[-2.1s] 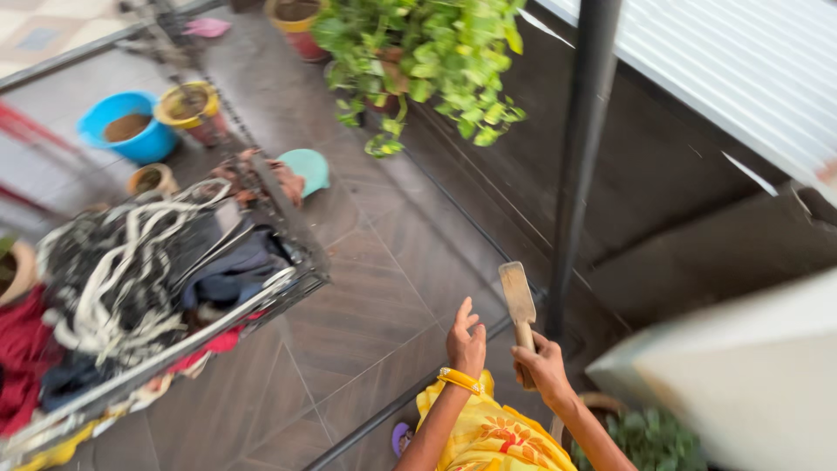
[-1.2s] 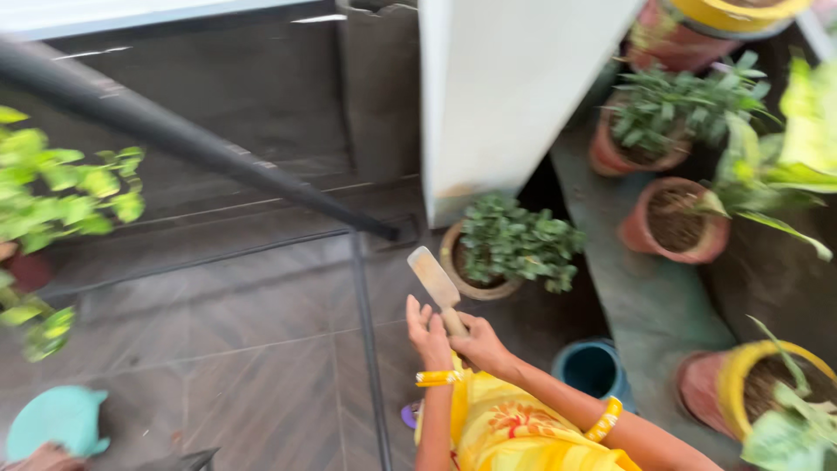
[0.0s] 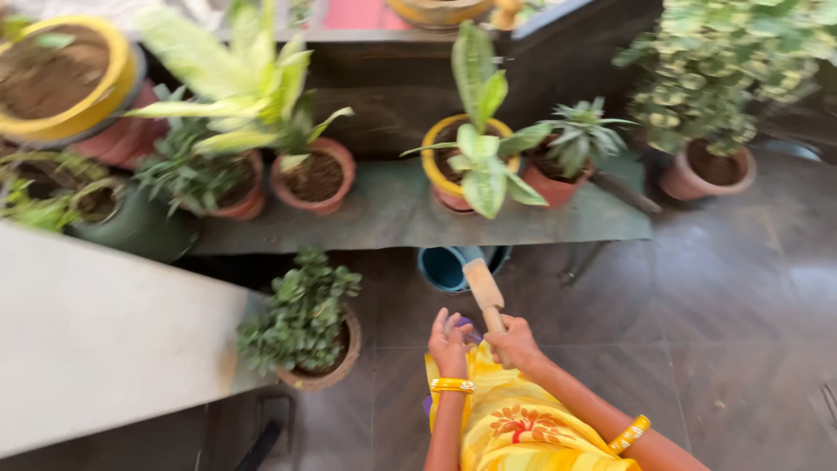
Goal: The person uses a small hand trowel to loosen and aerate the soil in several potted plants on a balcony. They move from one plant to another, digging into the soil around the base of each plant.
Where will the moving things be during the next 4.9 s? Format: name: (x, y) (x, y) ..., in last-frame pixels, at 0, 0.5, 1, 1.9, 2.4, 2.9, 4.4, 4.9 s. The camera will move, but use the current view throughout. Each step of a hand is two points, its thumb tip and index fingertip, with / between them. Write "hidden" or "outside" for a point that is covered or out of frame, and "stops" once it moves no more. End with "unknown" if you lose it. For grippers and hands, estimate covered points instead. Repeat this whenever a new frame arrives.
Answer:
small hand trowel with wooden handle: (488, 300) (567, 286) (633, 278) (585, 183) (580, 177) (566, 183) (587, 176) (590, 169)
left hand: (457, 327)/(445, 308) (533, 286)/(525, 268) (569, 278)/(562, 263) (546, 192)/(535, 189) (533, 171)/(521, 171) (545, 187)/(534, 187) (548, 195)/(535, 195) (548, 192)/(530, 194)
right hand: (485, 335)/(488, 332) (560, 317)/(560, 316) (622, 311)/(620, 300) (596, 204)/(587, 194) (592, 187)/(581, 181) (575, 190)/(572, 190) (606, 178)/(591, 176) (607, 173)/(596, 175)

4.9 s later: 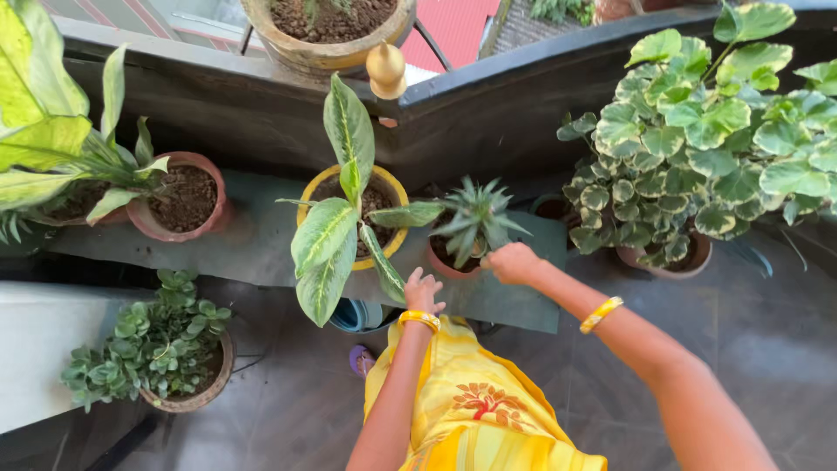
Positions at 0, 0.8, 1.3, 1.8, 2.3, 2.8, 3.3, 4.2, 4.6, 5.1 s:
small hand trowel with wooden handle: (483, 260) (477, 274) (484, 267) (479, 265) (488, 266) (498, 266) (501, 274) (502, 269) (503, 261) (509, 246)
left hand: (431, 277)/(419, 269) (433, 286)/(424, 277) (429, 282)/(422, 273) (431, 285)/(425, 277) (441, 269)/(438, 260) (456, 261)/(446, 249) (478, 267)/(467, 247) (475, 276)/(464, 251) (471, 277)/(454, 254) (472, 279)/(453, 256)
right hand: (499, 270)/(489, 268) (498, 291)/(483, 278) (505, 280)/(504, 281) (499, 285)/(500, 287) (522, 268)/(519, 268) (515, 283)/(511, 283) (512, 293)/(511, 287) (498, 277)/(495, 271) (503, 263)/(500, 264) (507, 255)/(502, 244)

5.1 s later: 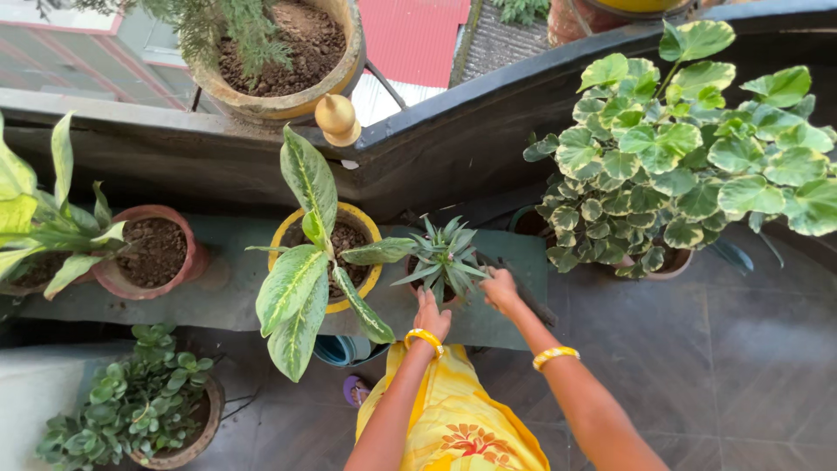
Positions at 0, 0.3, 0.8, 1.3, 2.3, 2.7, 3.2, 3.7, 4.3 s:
small hand trowel with wooden handle: (483, 273) (481, 266) (476, 259) (479, 262) (466, 283) (466, 280) (476, 281) (470, 297) (460, 286)
left hand: (448, 310)/(427, 288) (449, 307)/(426, 287) (450, 306)/(427, 287) (458, 299)/(434, 280) (448, 293)/(425, 277) (447, 286)/(425, 274) (439, 295)/(426, 286) (438, 292)/(420, 283) (433, 281)/(418, 274)
right hand: (481, 283)/(476, 272) (489, 285)/(480, 272) (482, 270)/(478, 258) (472, 274)/(474, 255) (468, 288)/(470, 279) (472, 290)/(475, 280) (480, 287)/(476, 280) (468, 286)/(466, 292) (465, 269)/(463, 271)

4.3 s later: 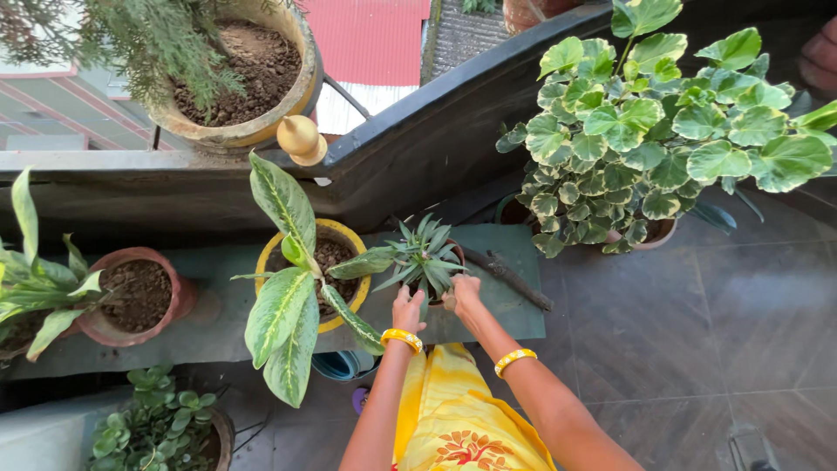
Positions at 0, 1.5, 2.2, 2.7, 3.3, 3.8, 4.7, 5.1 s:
small hand trowel with wooden handle: (449, 290) (436, 319) (437, 334) (446, 328) (463, 356) (444, 344) (414, 321) (399, 305)
left hand: (421, 290)/(406, 285) (411, 353)/(403, 332) (389, 381)/(386, 363) (417, 357)/(410, 339) (411, 357)/(404, 343) (408, 354)/(401, 340) (403, 369)/(396, 357) (397, 377)/(390, 365)
right hand: (451, 274)/(450, 276) (438, 308)/(444, 312) (438, 340)/(443, 339) (462, 348)/(456, 316) (479, 382)/(469, 353) (456, 367)/(447, 346) (434, 352)/(414, 324) (410, 325)/(405, 307)

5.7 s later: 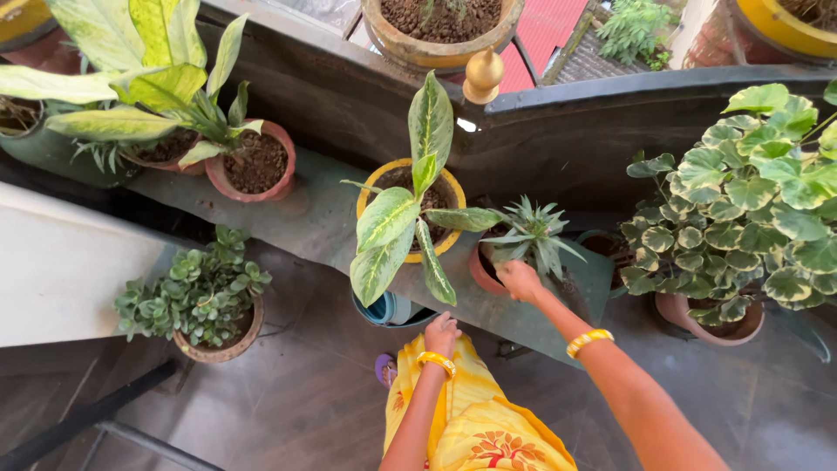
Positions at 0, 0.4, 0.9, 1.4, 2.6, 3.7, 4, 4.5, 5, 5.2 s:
small hand trowel with wooden handle: (494, 258) (495, 247) (505, 245) (500, 245) (500, 255) (518, 275) (520, 275) (541, 278) (547, 299) (562, 310)
left hand: (454, 317)/(449, 305) (452, 318)/(448, 306) (454, 324)/(450, 312) (454, 325)/(450, 312) (449, 325)/(446, 313) (470, 320)/(463, 309) (467, 319)/(462, 309) (473, 320)/(468, 309) (482, 312)/(476, 300) (481, 310)/(475, 297)
right hand: (500, 272)/(500, 273) (499, 266)/(501, 250) (502, 243)/(502, 241) (501, 248)/(500, 246) (503, 268)/(502, 265) (530, 293)/(520, 282) (536, 295)/(529, 280) (549, 282)/(551, 291) (553, 321)/(556, 327) (577, 333)/(576, 336)

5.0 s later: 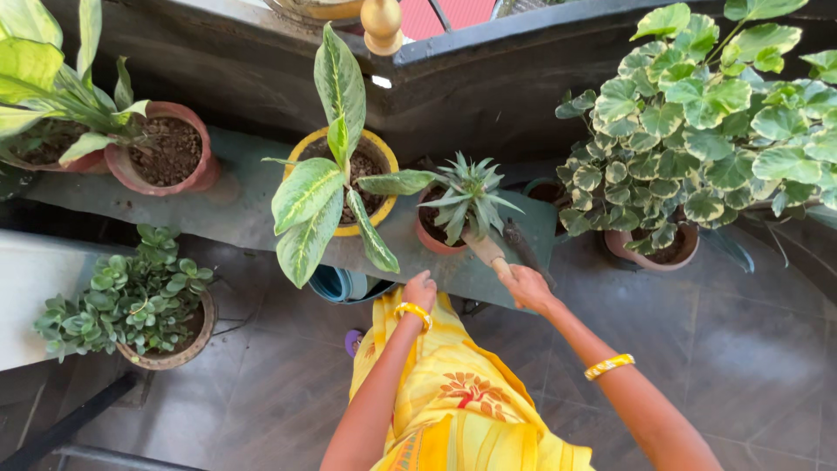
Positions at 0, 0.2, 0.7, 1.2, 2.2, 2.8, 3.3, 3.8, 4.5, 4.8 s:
small hand trowel with wooden handle: (492, 256) (506, 264) (496, 260) (492, 270) (501, 232) (500, 227) (503, 219) (487, 243) (480, 231) (471, 236)
left hand: (433, 280)/(427, 269) (432, 278)/(426, 267) (431, 278)/(425, 266) (406, 287)/(403, 274) (432, 271)/(426, 258) (441, 273)/(435, 261) (441, 274)/(434, 262) (439, 273)/(432, 261) (431, 275)/(425, 263) (430, 274)/(424, 263)
right hand: (499, 276)/(504, 282) (521, 284)/(522, 287) (508, 280)/(511, 288) (495, 296)/(505, 292) (495, 223)/(494, 224) (493, 223)/(490, 229) (499, 220)/(497, 222) (489, 233)/(488, 235) (480, 227)/(482, 220) (469, 235)/(472, 232)

